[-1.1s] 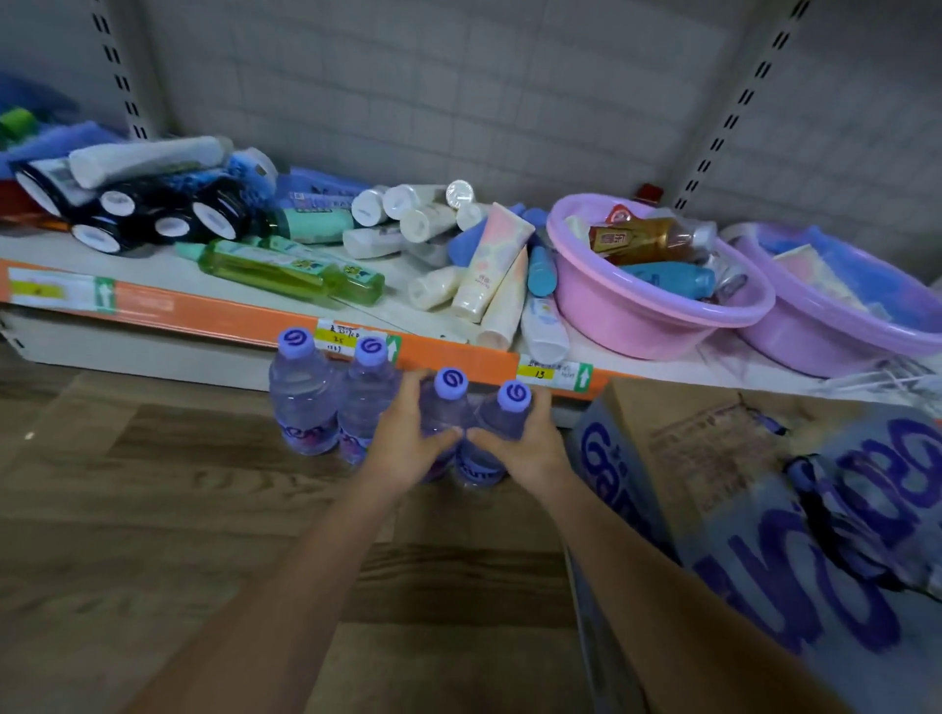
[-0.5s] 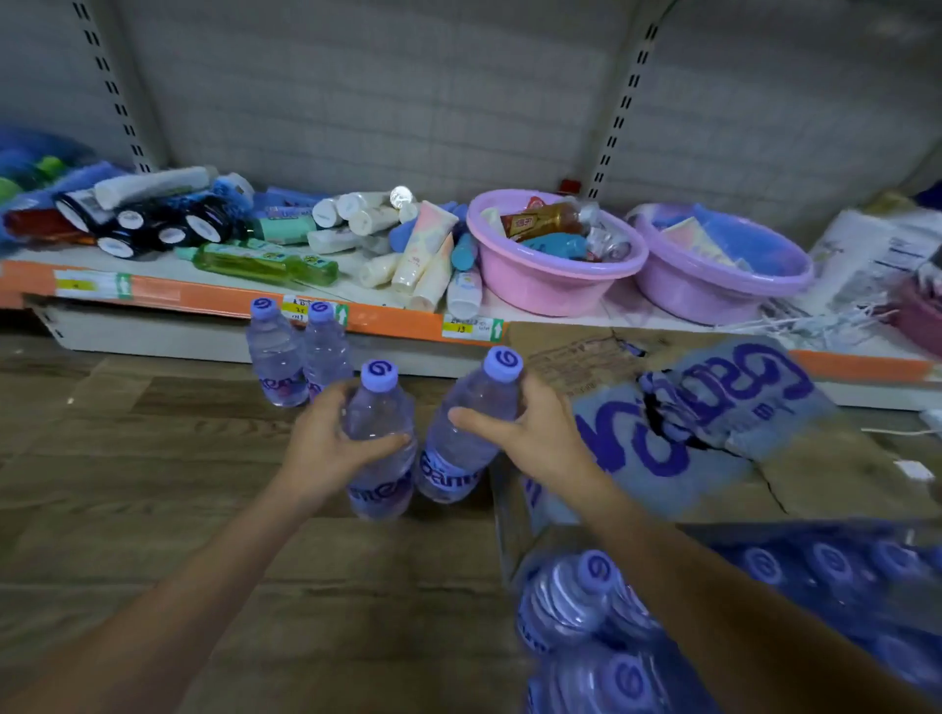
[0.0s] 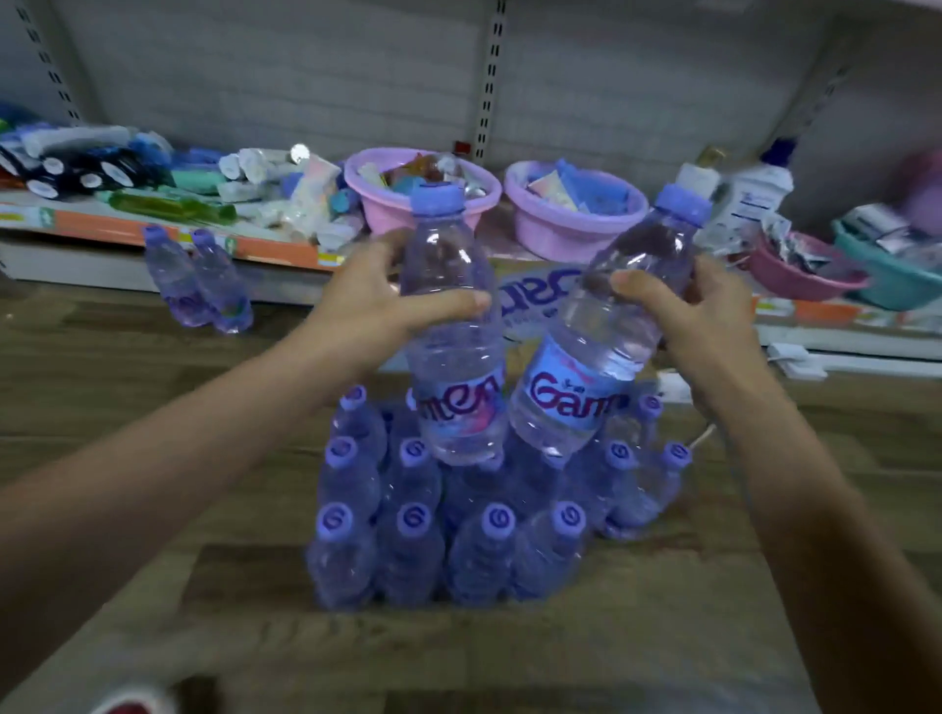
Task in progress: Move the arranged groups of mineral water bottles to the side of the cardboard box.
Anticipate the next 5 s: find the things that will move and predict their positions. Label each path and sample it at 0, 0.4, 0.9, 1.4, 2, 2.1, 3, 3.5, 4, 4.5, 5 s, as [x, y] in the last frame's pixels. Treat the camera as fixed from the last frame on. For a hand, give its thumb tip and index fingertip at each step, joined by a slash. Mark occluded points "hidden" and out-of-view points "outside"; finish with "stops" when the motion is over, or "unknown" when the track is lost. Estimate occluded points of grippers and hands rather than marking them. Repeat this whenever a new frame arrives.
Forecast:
clear water bottle with purple cap: [453, 327] [667, 478] [618, 545] [604, 541] stops
clear water bottle with purple cap: [606, 327] [767, 498] [703, 567] [677, 553] [677, 549] [676, 550] hidden hidden hidden hidden hidden
clear water bottle with purple cap: [177, 277] [177, 277] [177, 277] [177, 277] [177, 277] [177, 277] [177, 277] [177, 277] [186, 274] [159, 326] [137, 359]
clear water bottle with purple cap: [221, 283] [221, 283] [221, 283] [221, 283] [221, 283] [221, 283] [221, 283] [221, 283] [222, 280] [229, 333] [243, 357]
left hand: [492, 309]/[468, 260] [750, 493]/[686, 434] [658, 560]/[627, 514] [640, 546]/[603, 497] [643, 545]/[607, 503] [641, 544]/[607, 502] [140, 342]/[116, 316] [115, 265]/[112, 262] [177, 264]/[167, 242] [151, 315]/[143, 290] [124, 345]/[116, 318]
right hand: [608, 283]/[619, 265] [726, 477]/[751, 436] [679, 564]/[685, 511] [662, 560]/[669, 505] [657, 549]/[670, 489] [657, 554]/[669, 494] [336, 394]/[355, 339] [163, 291]/[207, 275] [157, 255]/[214, 253] [187, 314]/[222, 299] [172, 337]/[208, 303]

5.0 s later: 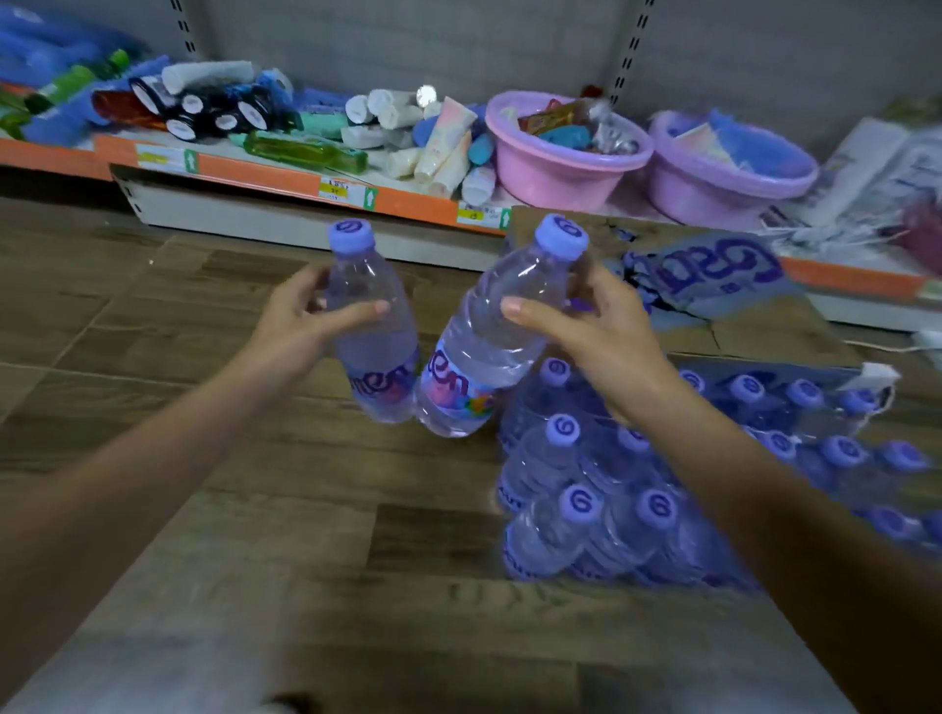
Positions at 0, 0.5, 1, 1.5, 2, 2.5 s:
clear water bottle with purple cap: [372, 324] [571, 602] [587, 619] [553, 626] [546, 611] [545, 609]
clear water bottle with purple cap: [497, 330] [717, 603] [694, 601] [624, 620] [622, 612] [616, 604]
left hand: [392, 311]/[372, 281] [654, 639]/[617, 571] [665, 684]/[613, 600] [612, 688]/[567, 584] [593, 661]/[555, 569] [604, 665]/[558, 566]
right hand: [497, 310]/[513, 272] [803, 641]/[783, 568] [739, 650]/[722, 563] [650, 667]/[630, 577] [640, 663]/[635, 583] [637, 654]/[638, 565]

